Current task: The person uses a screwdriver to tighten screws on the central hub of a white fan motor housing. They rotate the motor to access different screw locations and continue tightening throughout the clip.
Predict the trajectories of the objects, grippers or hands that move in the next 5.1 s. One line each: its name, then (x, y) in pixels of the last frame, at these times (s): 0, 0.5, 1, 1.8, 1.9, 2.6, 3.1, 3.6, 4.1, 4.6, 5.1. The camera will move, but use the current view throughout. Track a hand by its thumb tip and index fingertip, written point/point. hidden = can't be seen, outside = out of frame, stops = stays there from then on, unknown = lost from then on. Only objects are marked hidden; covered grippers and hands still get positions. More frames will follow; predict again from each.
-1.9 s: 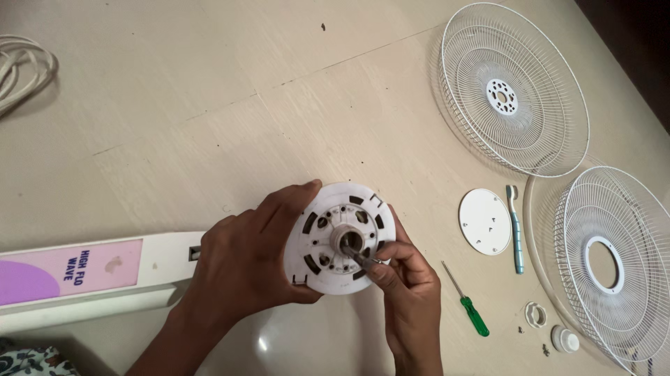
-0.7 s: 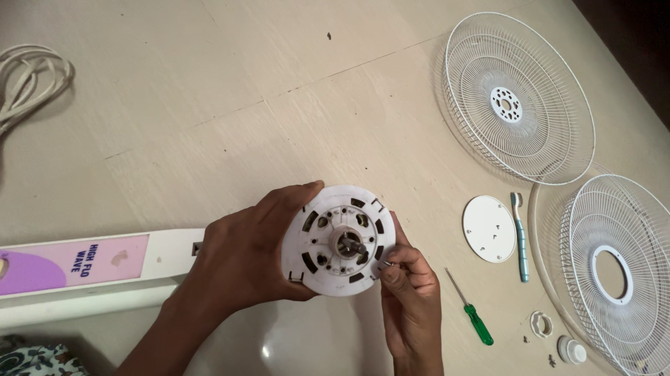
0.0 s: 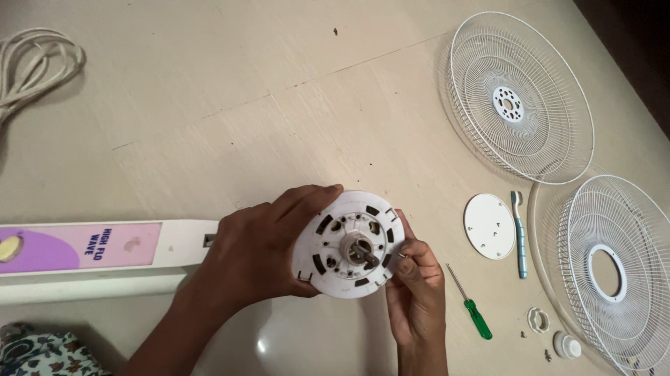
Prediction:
left hand: (315, 296)/(335, 187) (317, 292)/(333, 189) (316, 290)/(331, 186) (323, 290)/(337, 189) (319, 292)/(338, 189) (291, 251)/(292, 199) (294, 257)/(288, 197) (299, 259)/(287, 179) (291, 257)/(285, 187) (286, 256)/(290, 200) (289, 260)/(279, 183)
right hand: (404, 256)/(403, 249) (403, 258)/(405, 251) (402, 252)/(403, 244) (412, 225)/(414, 226) (413, 209)/(408, 212) (414, 204)/(417, 209) (413, 207)/(413, 214) (415, 206)/(414, 210) (415, 202)/(413, 208) (406, 198)/(408, 202) (409, 208)/(412, 211)

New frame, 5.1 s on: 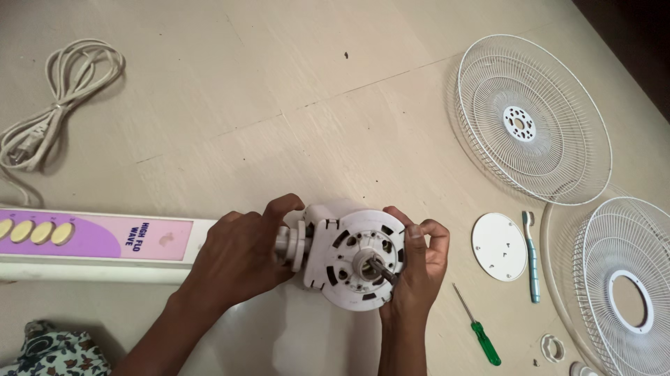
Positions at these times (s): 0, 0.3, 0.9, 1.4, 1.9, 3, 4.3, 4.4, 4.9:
white fan motor housing with stand: (357, 259) (355, 256) (360, 223) (355, 206) (359, 219) (355, 230) (354, 233) stops
left hand: (300, 271)/(294, 197) (294, 267)/(292, 190) (308, 269)/(306, 190) (308, 269)/(301, 179) (312, 261)/(313, 182) (301, 270)/(310, 181) (287, 254)/(333, 194) stops
right hand: (416, 225)/(419, 228) (413, 220)/(417, 225) (442, 195)/(444, 184) (358, 256)/(394, 164) (344, 274)/(392, 184) (353, 289)/(387, 193) (465, 221)/(440, 181) (457, 213)/(438, 200) (438, 207)/(438, 204)

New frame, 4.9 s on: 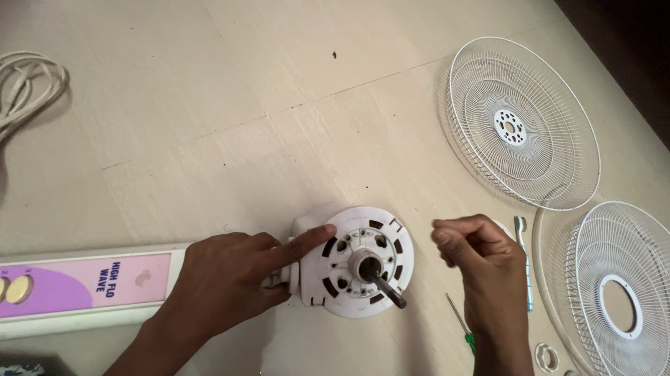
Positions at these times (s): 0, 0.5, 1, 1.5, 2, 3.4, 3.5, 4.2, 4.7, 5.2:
white fan motor housing with stand: (357, 262) (354, 260) (350, 261) (351, 262) (347, 255) (353, 260) (353, 261) (354, 259) (352, 258) (348, 239)
green-handled screwdriver: (469, 337) (469, 337) (469, 337) (469, 337) (469, 337) (441, 277) (442, 277) (456, 263) (422, 206) (363, 22)
small metal screw: (434, 229) (378, 230) (360, 234) (367, 234) hidden (361, 233) (361, 233) (380, 211) (337, 129) (337, 129)
left hand: (279, 287)/(332, 220) (289, 282)/(332, 224) (300, 287)/(333, 228) (299, 291)/(332, 228) (278, 289)/(315, 218) (278, 278)/(329, 222) (279, 278)/(330, 221) (283, 278)/(330, 219) (284, 283)/(326, 220) (275, 227)/(314, 176)
right hand: (439, 229)/(437, 225) (394, 241)/(390, 223) (374, 240)/(376, 225) (388, 238)/(383, 226) (487, 327)/(488, 322) (435, 287)/(449, 273) (434, 287)/(449, 273) (451, 280)/(466, 268) (416, 216)/(424, 237) (368, 47)/(367, 37)

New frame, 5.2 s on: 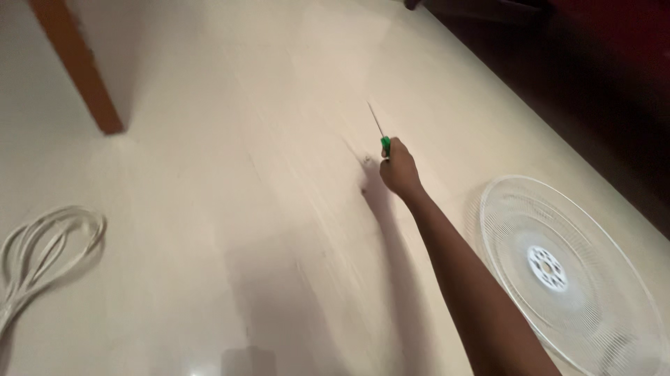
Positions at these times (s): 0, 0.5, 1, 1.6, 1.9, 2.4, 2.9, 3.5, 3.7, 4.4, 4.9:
white fan motor housing with stand: outside outside (383, 375) outside stops
green-handled screwdriver: (385, 141) (393, 153) (503, 239) outside outside outside outside outside outside outside outside
small metal screw: (368, 160) (376, 159) (419, 270) outside outside outside outside outside outside outside outside
left hand: outside/(351, 332) (290, 368)/(331, 307) outside/(350, 341) outside/(371, 375) outside outside outside outside/(368, 375) outside outside/(366, 375) outside/(367, 375)
right hand: (389, 161)/(388, 151) (389, 165)/(389, 166) (442, 274)/(476, 268) outside outside outside outside outside outside outside outside

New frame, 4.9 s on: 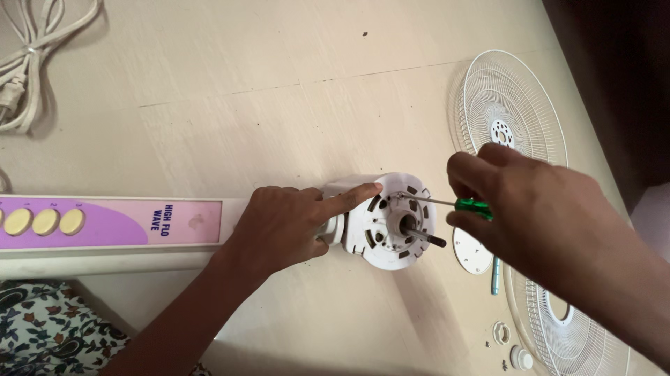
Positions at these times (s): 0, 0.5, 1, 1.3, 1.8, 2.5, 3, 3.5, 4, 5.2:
green-handled screwdriver: (461, 205) (459, 200) (463, 201) (446, 195) (442, 195) (456, 193) (449, 193) (445, 189) (445, 189) (452, 185)
right hand: (444, 214)/(475, 197) (448, 210)/(473, 196) (450, 211)/(474, 198) (457, 199)/(492, 191) (453, 200)/(485, 192) (442, 199)/(472, 187) (441, 199)/(478, 198) (447, 199)/(483, 198) (450, 193)/(486, 194) (451, 193)/(466, 180)

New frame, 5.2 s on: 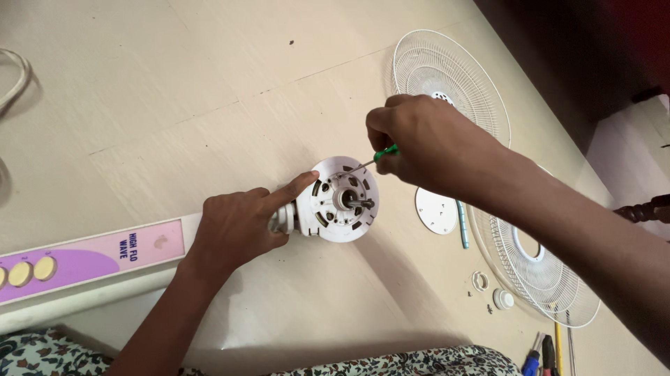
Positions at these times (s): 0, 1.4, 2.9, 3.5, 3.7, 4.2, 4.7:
green-handled screwdriver: (378, 157) (351, 168) (342, 168) (350, 167) (376, 162) (356, 168) (430, 180)
right hand: (379, 163)/(389, 149) (355, 172)/(374, 154) (353, 171)/(368, 155) (351, 166)/(372, 147) (362, 157)/(382, 157) (362, 166)/(381, 177) (405, 183)/(421, 197)

